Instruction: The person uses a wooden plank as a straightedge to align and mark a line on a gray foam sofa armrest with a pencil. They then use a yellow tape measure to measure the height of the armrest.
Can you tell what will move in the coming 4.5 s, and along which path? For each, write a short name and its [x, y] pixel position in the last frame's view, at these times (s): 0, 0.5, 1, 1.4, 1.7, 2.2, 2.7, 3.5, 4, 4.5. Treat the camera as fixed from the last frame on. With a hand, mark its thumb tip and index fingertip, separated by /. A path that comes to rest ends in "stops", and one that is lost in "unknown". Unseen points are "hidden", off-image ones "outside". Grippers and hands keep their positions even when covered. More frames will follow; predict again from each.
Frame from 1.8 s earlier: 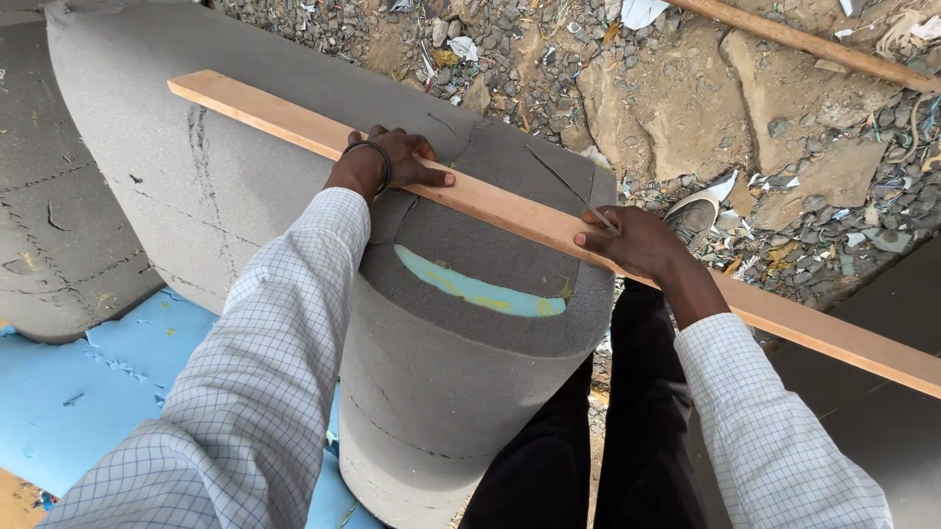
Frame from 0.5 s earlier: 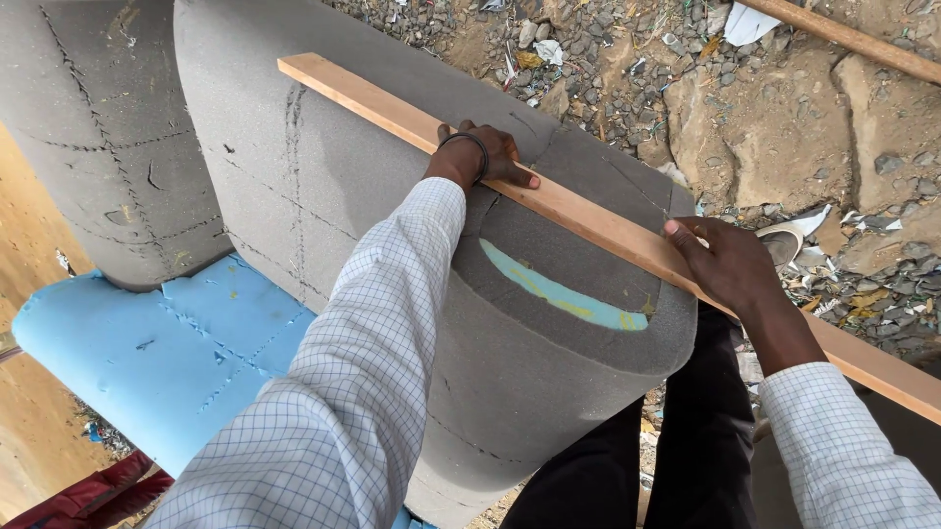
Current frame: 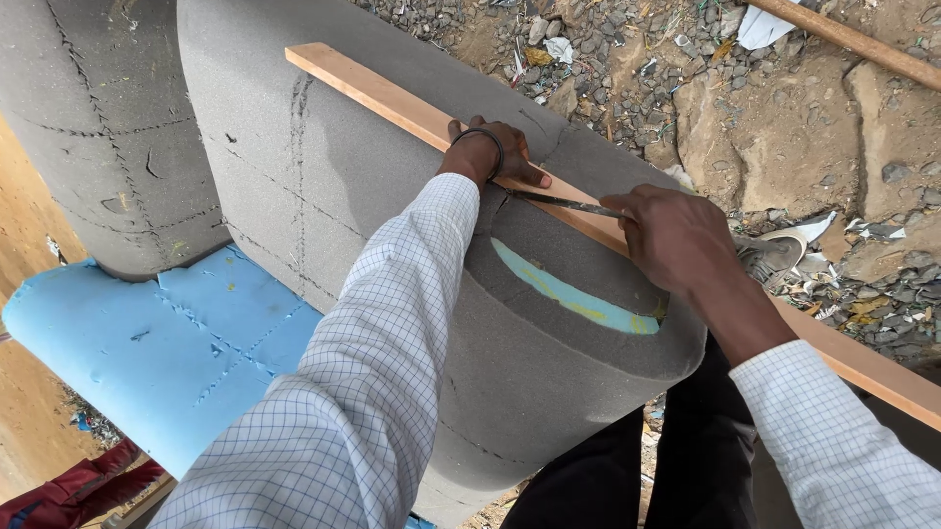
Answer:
long wooden plank: [610, 228] [631, 241] [647, 253] [644, 253] [652, 254] [674, 198] [738, 181] outside hidden hidden
thin metal hacksaw blade: [610, 212] [649, 207] [840, 307] [754, 294] [749, 266] [797, 232] [855, 191] hidden hidden hidden
left hand: [548, 186]/[523, 163] [547, 187]/[518, 163] [547, 187]/[518, 167] [543, 186]/[514, 169] [544, 183]/[514, 167] [568, 135]/[529, 111] [555, 157]/[572, 66] outside unknown
right hand: [629, 219]/[607, 206] [669, 212]/[641, 208] [874, 309]/[833, 292] [729, 334]/[746, 284] [731, 322]/[740, 276] [767, 272]/[778, 222] [821, 257]/[843, 189] unknown

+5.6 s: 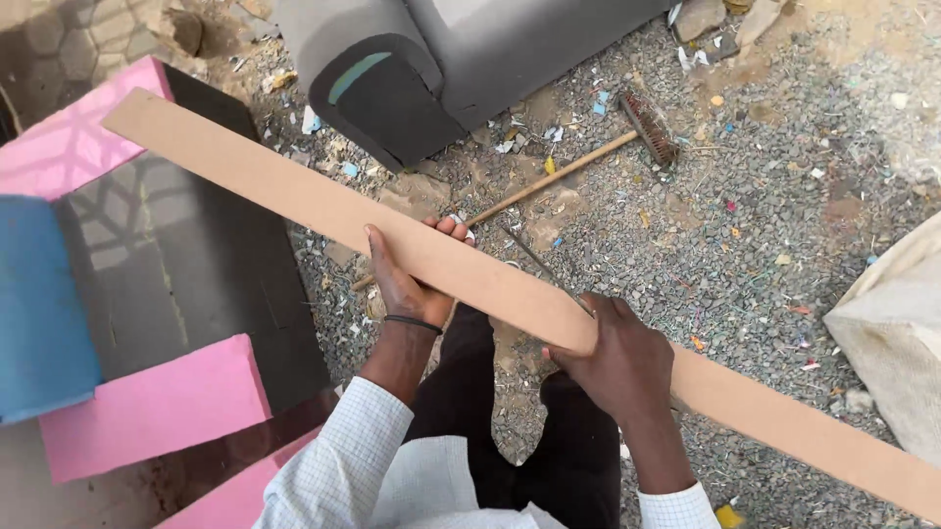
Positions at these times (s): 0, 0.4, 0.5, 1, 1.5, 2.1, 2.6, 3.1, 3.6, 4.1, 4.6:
long wooden plank: [551, 316] [497, 354] [470, 370] [368, 421] [343, 470] outside outside outside outside outside [287, 463]
thin metal hacksaw blade: [556, 279] [508, 314] [482, 331] [391, 385] [368, 439] outside outside outside outside [465, 519] [301, 440]
left hand: [367, 232]/[432, 220] [289, 328]/[364, 295] [262, 350]/[337, 312] [185, 390]/[261, 354] [161, 432]/[238, 392] outside outside outside outside outside/[310, 503] [107, 468]/[193, 412]
right hand: [546, 351]/[583, 303] [525, 408]/[541, 324] [501, 426]/[517, 336] [398, 477]/[422, 386] [372, 523]/[402, 433] outside outside outside outside outside/[490, 506] [324, 516]/[334, 429]

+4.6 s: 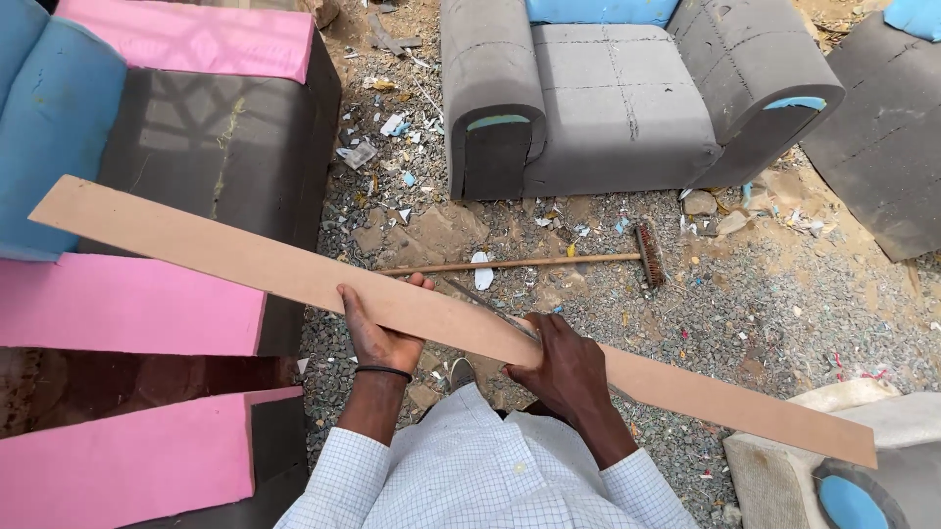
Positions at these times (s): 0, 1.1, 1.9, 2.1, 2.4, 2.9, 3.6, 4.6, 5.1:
long wooden plank: [485, 334] [386, 74] outside outside outside outside outside outside outside
thin metal hacksaw blade: [507, 320] [426, 80] outside outside outside outside outside outside outside
left hand: [337, 286]/[401, 278] [279, 24]/[335, 40] outside outside outside outside outside outside outside
right hand: [513, 373]/[528, 323] [417, 111]/[438, 88] outside outside outside outside outside outside outside

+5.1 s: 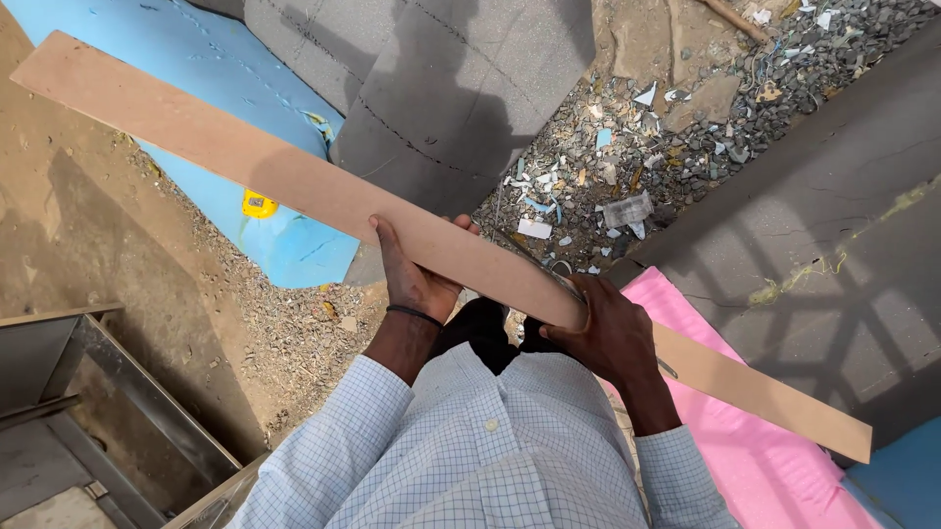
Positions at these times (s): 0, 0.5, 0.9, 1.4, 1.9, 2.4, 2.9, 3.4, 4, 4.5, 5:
long wooden plank: [485, 269] [518, 246] [584, 236] [543, 184] [435, 123] [317, 133] [369, 147] [541, 227] [726, 334] [745, 352] [704, 364]
thin metal hacksaw blade: [566, 285] [570, 258] [625, 255] [592, 211] [482, 153] [365, 138] [407, 147] [572, 240] [740, 353] [755, 371] [707, 362]
yellow tape measure: [259, 203] [259, 203] [259, 203] [259, 203] [259, 203] [251, 199] [319, 163] [423, 145] [552, 249] [618, 267] [599, 278]
left hand: [373, 222]/[445, 216] [429, 178]/[502, 192] [539, 151]/[587, 172] [497, 137]/[529, 146] [303, 149]/[282, 161] [287, 198]/[275, 187] [315, 139]/[330, 150] [437, 121]/[447, 133] [559, 233]/[568, 239] [626, 263]/[631, 267] [609, 278]/[616, 279]
right hand: [544, 330]/[571, 285] [535, 309]/[573, 259] [583, 312]/[635, 275] [547, 263]/[603, 231] [434, 183]/[497, 165] [328, 182]/[386, 147] [385, 208]/[433, 164] [516, 283]/[578, 279] [682, 353]/[719, 376] [710, 348]/[736, 375] [695, 346]/[700, 358]

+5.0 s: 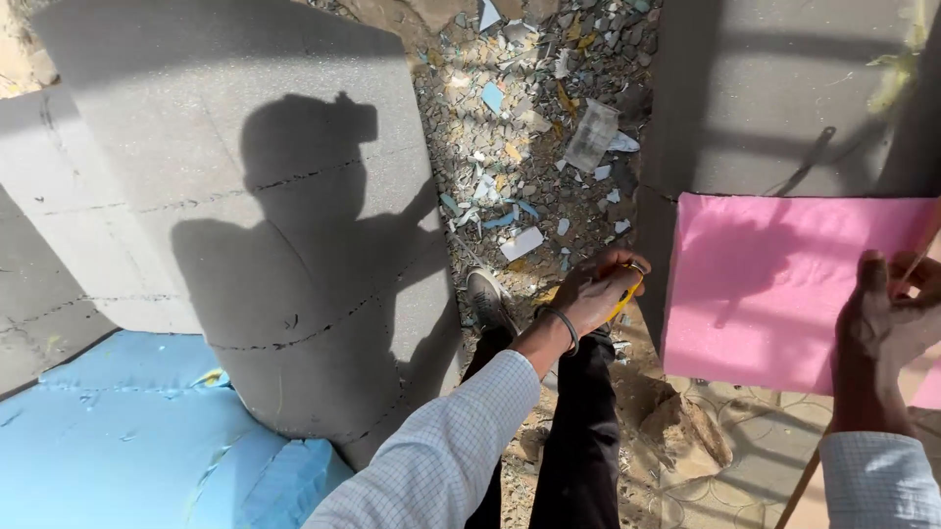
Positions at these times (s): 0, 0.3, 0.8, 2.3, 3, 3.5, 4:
thin metal hacksaw blade: [915, 264] [574, 267] [516, 283] [502, 309] [519, 288] [461, 339] [486, 335]
yellow tape measure: [623, 295] [531, 304] [491, 318] [406, 374] [315, 437] [330, 357] [329, 375]
left hand: [637, 276]/[649, 268] [546, 285]/[552, 282] [505, 304]/[500, 309] [432, 363]/[428, 353] [347, 399]/[334, 413] [337, 325]/[331, 335] [336, 341]/[327, 346]
right hand: [866, 254]/[894, 266] [564, 292]/[560, 283] [497, 311]/[495, 291] [483, 344]/[486, 328] [507, 294]/[537, 280] [437, 352]/[446, 348] [465, 348]/[471, 345]

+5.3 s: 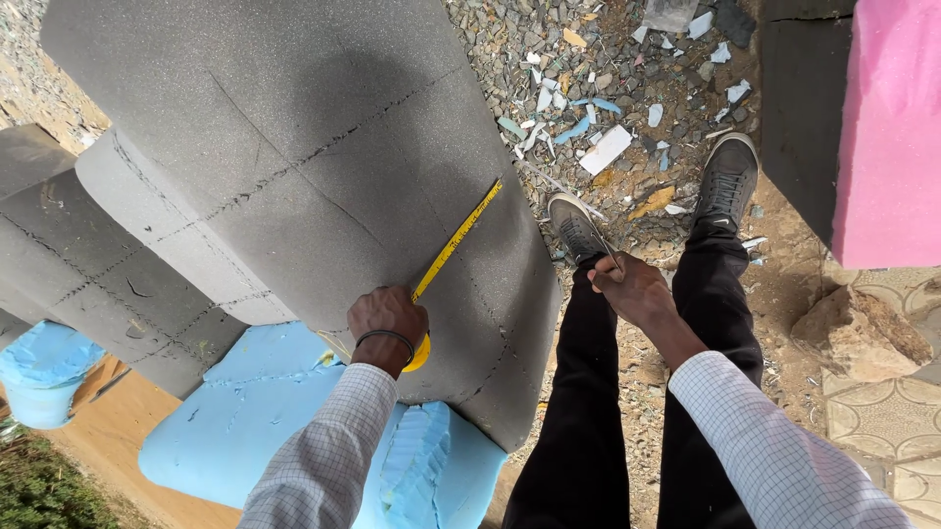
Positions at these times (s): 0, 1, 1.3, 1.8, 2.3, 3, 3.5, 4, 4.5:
thin metal hacksaw blade: [609, 253] [612, 253] [611, 254] [639, 236] [597, 155] [269, 291] [93, 498] outside hidden
yellow tape measure: [415, 351] [416, 348] [417, 350] [449, 380] [462, 424] [430, 488] outside outside outside
left hand: [414, 310]/[410, 309] [415, 309]/[411, 308] [416, 310]/[412, 309] [441, 334]/[442, 326] [442, 376]/[451, 368] [396, 435]/[418, 432] outside/[412, 519] outside outside
right hand: [591, 272]/[596, 270] [597, 270]/[601, 269] [597, 269]/[601, 267] [609, 250]/[615, 244] [566, 193]/[582, 181] [244, 298]/[276, 283] [139, 486]/[164, 480] outside unknown

